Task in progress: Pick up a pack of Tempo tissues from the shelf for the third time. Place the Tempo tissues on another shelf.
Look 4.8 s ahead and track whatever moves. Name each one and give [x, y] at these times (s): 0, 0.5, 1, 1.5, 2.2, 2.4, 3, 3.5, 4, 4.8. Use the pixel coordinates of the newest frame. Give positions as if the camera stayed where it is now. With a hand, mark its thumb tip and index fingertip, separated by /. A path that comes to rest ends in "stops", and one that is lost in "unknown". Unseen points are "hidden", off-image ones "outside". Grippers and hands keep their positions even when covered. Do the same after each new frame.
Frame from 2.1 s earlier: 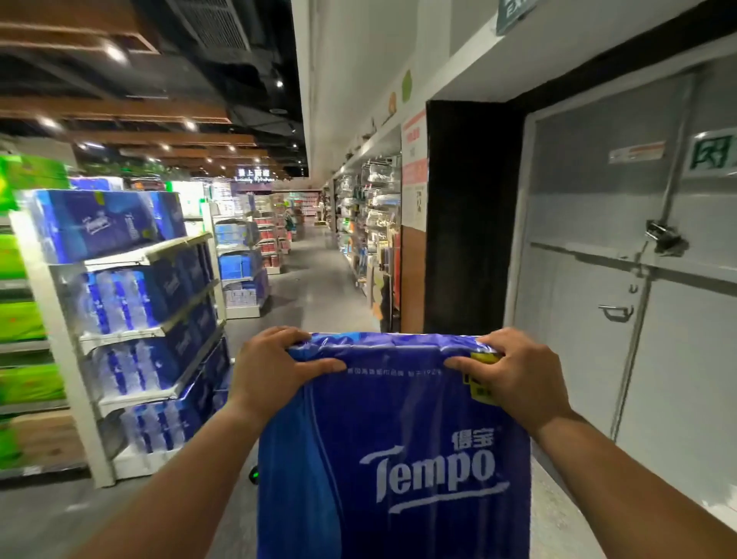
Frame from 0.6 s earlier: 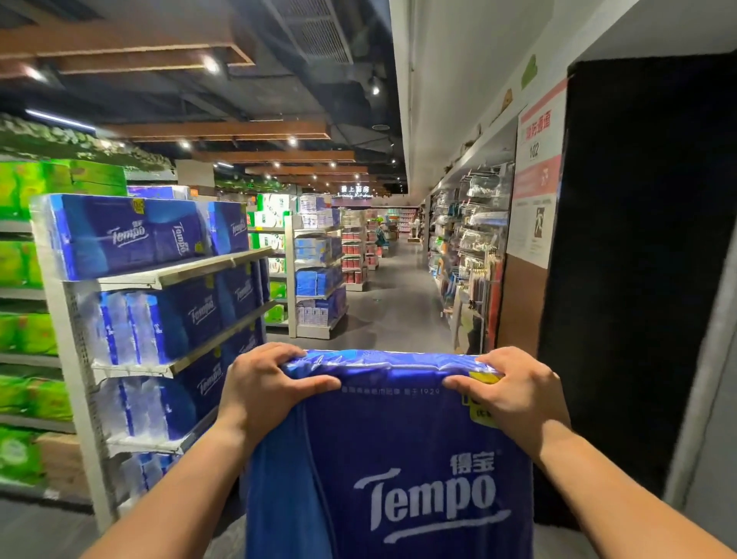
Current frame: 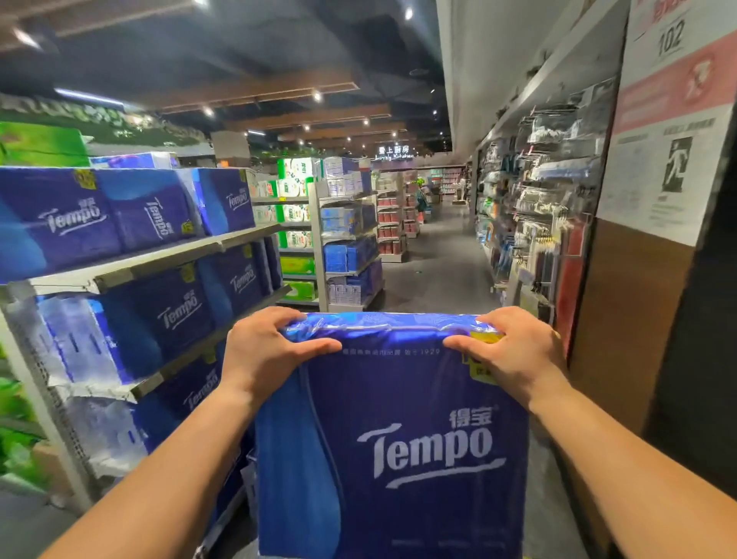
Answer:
blue Tempo tissue pack: [391, 438] [358, 302] [318, 261] [267, 214] [208, 192] [202, 191] [179, 203] [175, 204] [175, 204] [209, 195]
left hand: [337, 345]/[310, 319] [323, 259]/[300, 251] [293, 231]/[269, 225] [244, 188]/[220, 181] [183, 171]/[162, 164] [175, 169]/[154, 164] [152, 171]/[128, 167] [146, 169]/[124, 169] [148, 170]/[121, 170] [212, 217]/[190, 223]
right hand: [448, 337]/[471, 338] [382, 245]/[394, 245] [334, 223]/[339, 221] [279, 184]/[282, 180] [223, 166]/[228, 159] [214, 163]/[218, 156] [183, 169]/[187, 168] [175, 168]/[182, 169] [174, 169]/[181, 173] [212, 218]/[209, 220]

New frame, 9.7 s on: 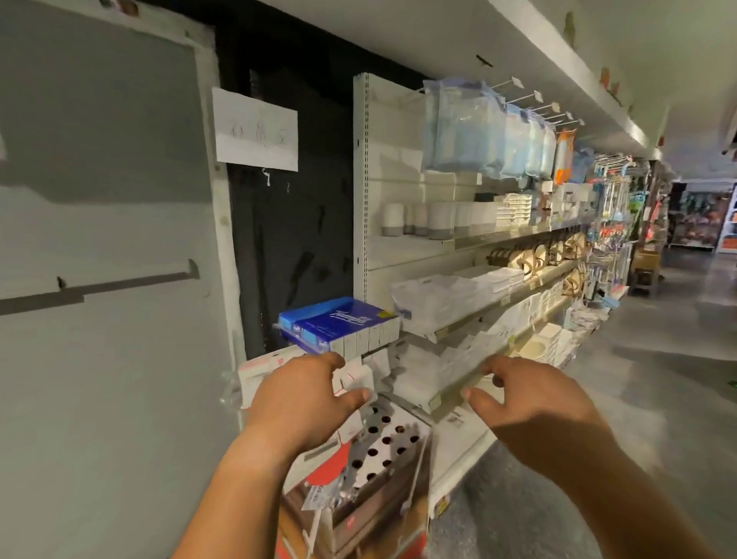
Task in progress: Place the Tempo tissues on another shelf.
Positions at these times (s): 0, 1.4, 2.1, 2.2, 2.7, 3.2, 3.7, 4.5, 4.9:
blue Tempo tissue pack: [340, 325] [347, 328] [336, 350] [336, 350] [347, 342] [372, 320] [411, 339] [460, 414] [452, 422]
left hand: [376, 388]/[350, 356] [323, 297]/[310, 306] [309, 303]/[282, 322] [310, 300]/[281, 323] [324, 292]/[295, 299] [363, 275]/[336, 273] [413, 285]/[376, 284] [509, 340]/[484, 358] [497, 364]/[493, 381]
right hand: [458, 379]/[470, 362] [364, 289]/[369, 288] [335, 300]/[348, 298] [334, 299]/[346, 299] [347, 291]/[354, 288] [386, 271]/[387, 266] [422, 273]/[408, 263] [453, 316]/[414, 297] [442, 323]/[401, 303]

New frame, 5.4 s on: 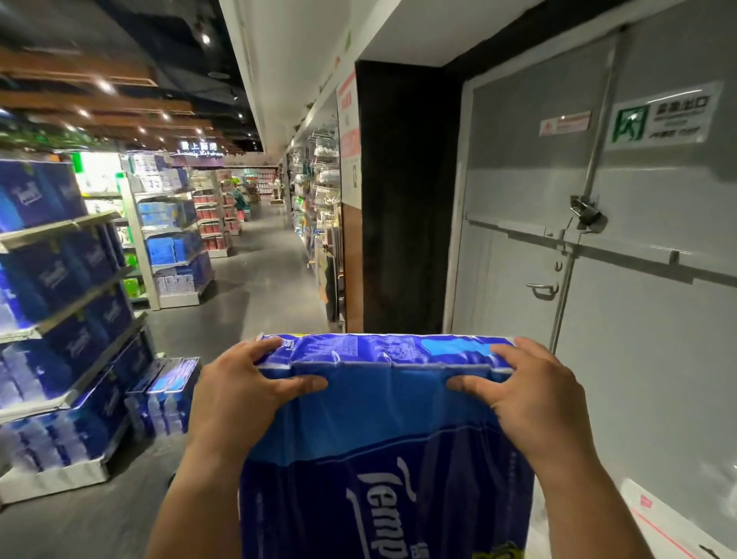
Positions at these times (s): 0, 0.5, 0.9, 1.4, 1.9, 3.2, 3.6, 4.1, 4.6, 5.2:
blue Tempo tissue pack: [387, 467] [304, 367] [266, 334] [241, 293] [216, 272] [83, 216] [32, 173] outside outside outside
left hand: [326, 384]/[284, 335] [251, 306]/[225, 279] [228, 286]/[199, 269] [213, 251]/[184, 239] [193, 237]/[168, 228] [85, 186]/[49, 174] [34, 160]/[1, 149] outside outside outside
right hand: [452, 382]/[488, 339] [339, 300]/[372, 279] [294, 276]/[314, 266] [261, 243]/[272, 234] [233, 229]/[242, 222] [116, 184]/[115, 177] [73, 156]/[75, 146] [18, 163]/[17, 154] outside outside

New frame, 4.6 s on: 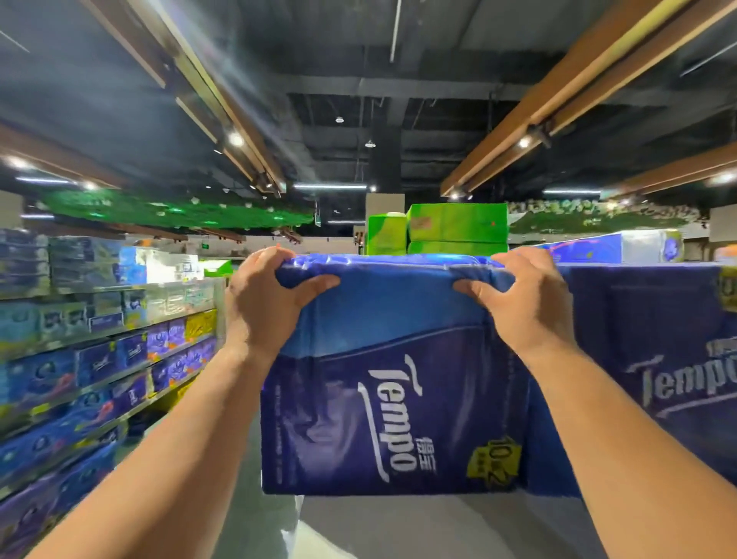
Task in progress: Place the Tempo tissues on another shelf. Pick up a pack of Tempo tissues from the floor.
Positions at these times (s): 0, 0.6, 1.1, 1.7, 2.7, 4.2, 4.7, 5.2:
left hand: [332, 278]/[294, 263] [333, 282]/[264, 251] outside/[205, 531] unknown
right hand: [459, 284]/[494, 264] [456, 274]/[491, 245] outside/[462, 530] unknown

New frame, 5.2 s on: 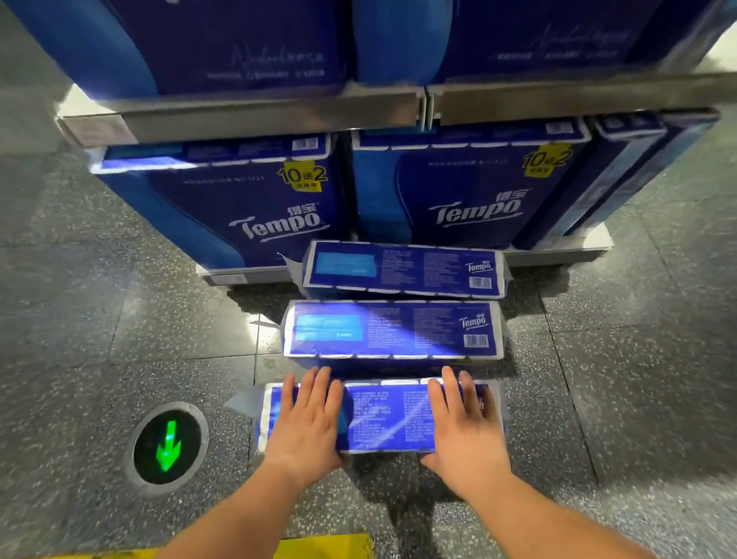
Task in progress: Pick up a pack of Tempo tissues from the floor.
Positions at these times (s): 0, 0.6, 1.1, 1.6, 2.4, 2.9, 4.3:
blue Tempo tissue pack: [380, 420] [389, 401] hidden hidden hidden hidden hidden
left hand: [344, 489]/[325, 404] [342, 446]/[340, 332] unknown
right hand: [427, 492]/[442, 392] [462, 469]/[458, 352] unknown

